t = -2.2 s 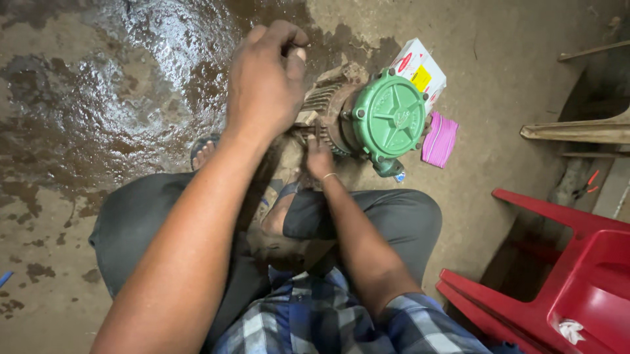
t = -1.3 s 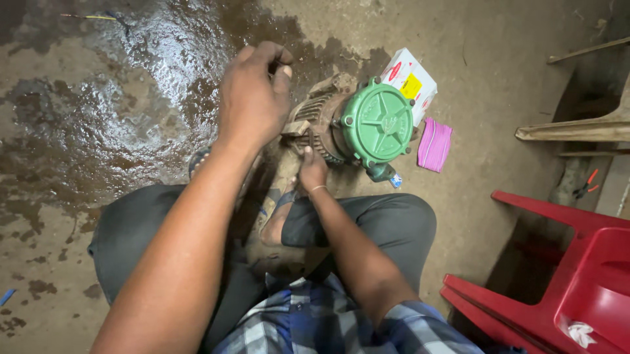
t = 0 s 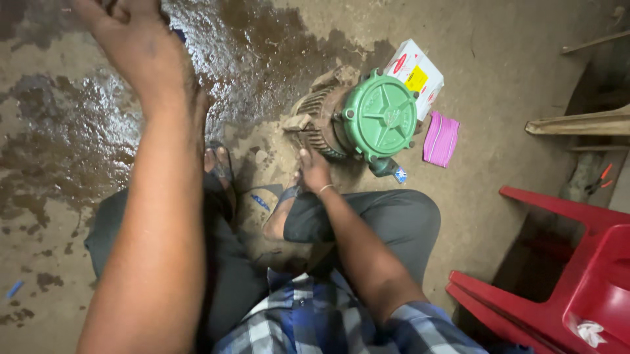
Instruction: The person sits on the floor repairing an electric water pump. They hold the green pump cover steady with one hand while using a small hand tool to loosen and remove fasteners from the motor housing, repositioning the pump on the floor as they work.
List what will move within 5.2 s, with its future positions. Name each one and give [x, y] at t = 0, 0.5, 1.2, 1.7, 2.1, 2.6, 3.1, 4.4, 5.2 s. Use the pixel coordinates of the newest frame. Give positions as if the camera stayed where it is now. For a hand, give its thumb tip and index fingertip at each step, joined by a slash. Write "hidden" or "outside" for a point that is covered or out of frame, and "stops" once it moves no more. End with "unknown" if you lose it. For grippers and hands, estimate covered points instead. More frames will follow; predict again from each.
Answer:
small screwdriver: [301, 146] hidden hidden [299, 145] [327, 149] [284, 148] [291, 139] [290, 136] [287, 136]
right hand: [298, 136]/[298, 144] [298, 147]/[301, 145] [288, 152]/[291, 146] [296, 138]/[289, 137] [310, 144]/[342, 108] [369, 71]/[393, 35] [364, 85]/[384, 50] [370, 86]/[392, 51] [369, 86]/[389, 50]

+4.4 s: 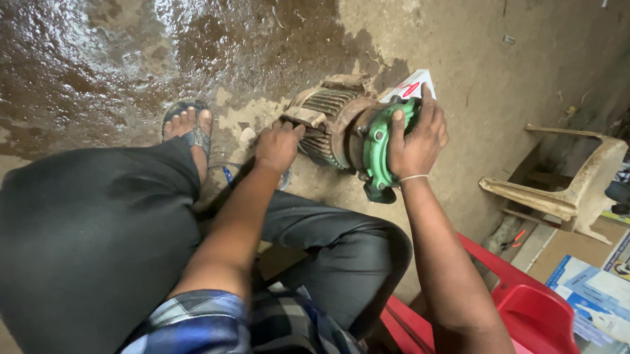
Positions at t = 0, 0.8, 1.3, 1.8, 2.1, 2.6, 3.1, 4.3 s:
electric water pump with green cover: [354, 131] [353, 131] [352, 130] [359, 133] [363, 130] [369, 127] [362, 122] [361, 126]
small screwdriver: [283, 124] [280, 122] [268, 128] [285, 118] [290, 121] [294, 136] [299, 151] [304, 119]
left hand: [293, 137]/[298, 134] [287, 136]/[290, 130] [263, 131]/[260, 126] [290, 127]/[287, 125] [296, 126]/[290, 127] [303, 122]/[299, 119] [328, 130]/[326, 138] [303, 120]/[303, 117]
right hand: [396, 111]/[428, 85] [395, 112]/[427, 85] [396, 111]/[426, 86] [404, 109]/[431, 84] [410, 110]/[435, 85] [418, 105]/[442, 81] [408, 101]/[435, 78] [403, 98]/[429, 78]

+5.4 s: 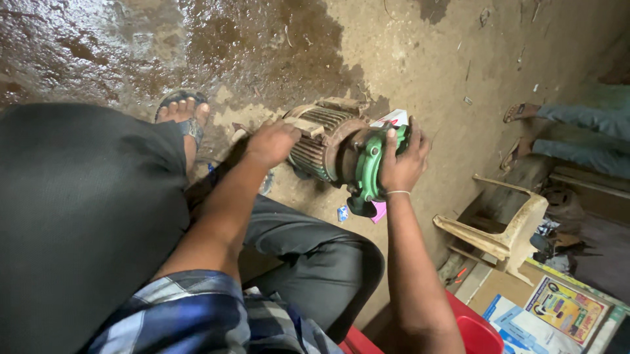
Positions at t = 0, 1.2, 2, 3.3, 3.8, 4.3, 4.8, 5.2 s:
small screwdriver: hidden hidden [271, 128] [255, 136] [229, 110] [245, 122] [260, 132] [264, 132]
left hand: [288, 141]/[294, 137] [274, 136]/[282, 132] [265, 134]/[265, 131] [242, 141]/[248, 129] [224, 114]/[219, 114] [262, 137]/[263, 134] [258, 143]/[252, 147] [258, 146]/[262, 146]
right hand: [391, 132]/[413, 120] [390, 133]/[411, 121] [386, 133]/[410, 120] [363, 124]/[393, 115] [364, 128]/[393, 118] [369, 132]/[397, 119] [375, 135]/[400, 122] [386, 135]/[407, 123]

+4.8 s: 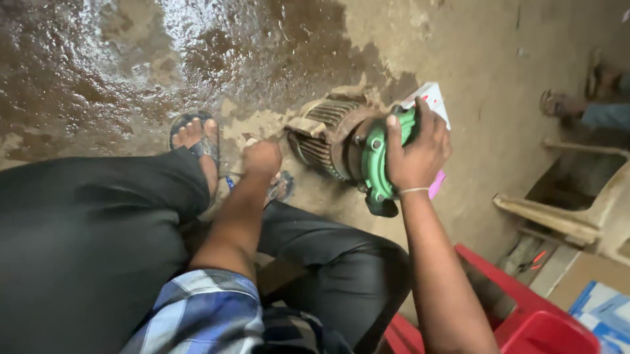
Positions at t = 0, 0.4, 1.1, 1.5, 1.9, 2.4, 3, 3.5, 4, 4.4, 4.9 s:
small screwdriver: [279, 135] [282, 134] [287, 133] [292, 129] [292, 129] [293, 129] [294, 135] [294, 127] stops
left hand: [278, 146]/[274, 150] [277, 150]/[282, 149] [275, 144]/[276, 140] [292, 149]/[299, 141] [272, 134]/[275, 130] [290, 147]/[293, 143] [292, 150]/[294, 146] [288, 137]/[289, 137] [290, 147]/[291, 143] [292, 149]/[296, 146] [295, 144]/[296, 143]
right hand: [390, 120]/[420, 99] [404, 118]/[429, 99] [411, 121]/[433, 101] [407, 122]/[430, 101] [406, 120]/[431, 101] [410, 119]/[433, 101] [413, 126]/[436, 106] stops

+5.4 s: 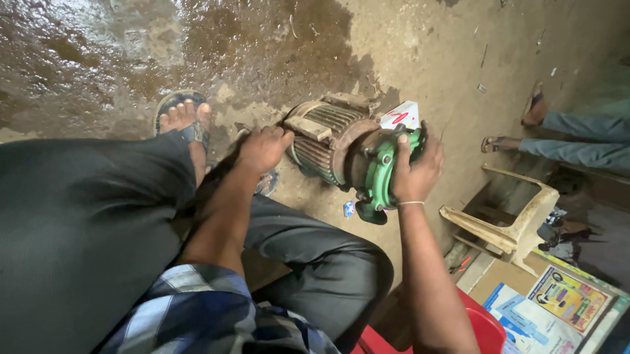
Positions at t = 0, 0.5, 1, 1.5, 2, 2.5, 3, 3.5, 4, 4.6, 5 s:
small screwdriver: [282, 125] [280, 127] [283, 122] [282, 123] [282, 124] [282, 123] [282, 124] [269, 135] [276, 130] [264, 169] [265, 169]
left hand: [281, 143]/[286, 140] [280, 147]/[286, 144] [283, 137]/[288, 133] [286, 142]/[290, 138] [292, 137]/[284, 138] [285, 141]/[289, 137] [287, 146]/[292, 143] [264, 139]/[254, 146] [279, 135]/[271, 139] [296, 149]/[295, 159] [313, 130]/[304, 112]

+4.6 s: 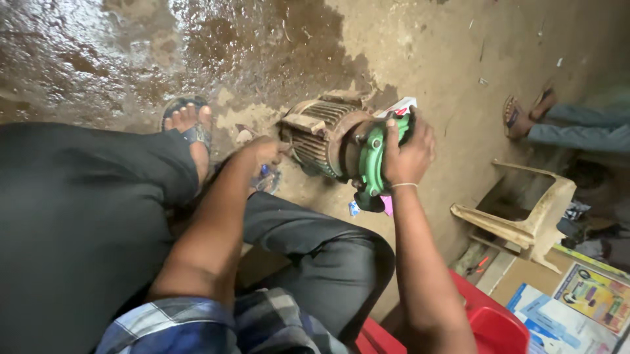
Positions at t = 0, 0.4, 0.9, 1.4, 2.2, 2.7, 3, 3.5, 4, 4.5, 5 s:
small screwdriver: [266, 168] [267, 168] [268, 168] [269, 167] [266, 131] [273, 137] [276, 135] [281, 133] [287, 130] [268, 138] hidden
left hand: [295, 147]/[296, 158] [310, 127]/[302, 111] [300, 140]/[295, 149] [294, 142]/[293, 151] [277, 137]/[277, 122] [270, 147]/[268, 144] [282, 148]/[280, 146] [274, 143]/[270, 145] [283, 138]/[298, 134] [264, 150]/[259, 152] [259, 149]/[255, 151]
right hand: [390, 123]/[414, 108] [389, 122]/[412, 107] [386, 122]/[412, 106] [383, 119]/[410, 104] [375, 120]/[403, 107] [383, 122]/[409, 106] [382, 121]/[409, 106] [382, 119]/[408, 105] [385, 120]/[410, 105] [382, 122]/[408, 107] [377, 120]/[405, 106]

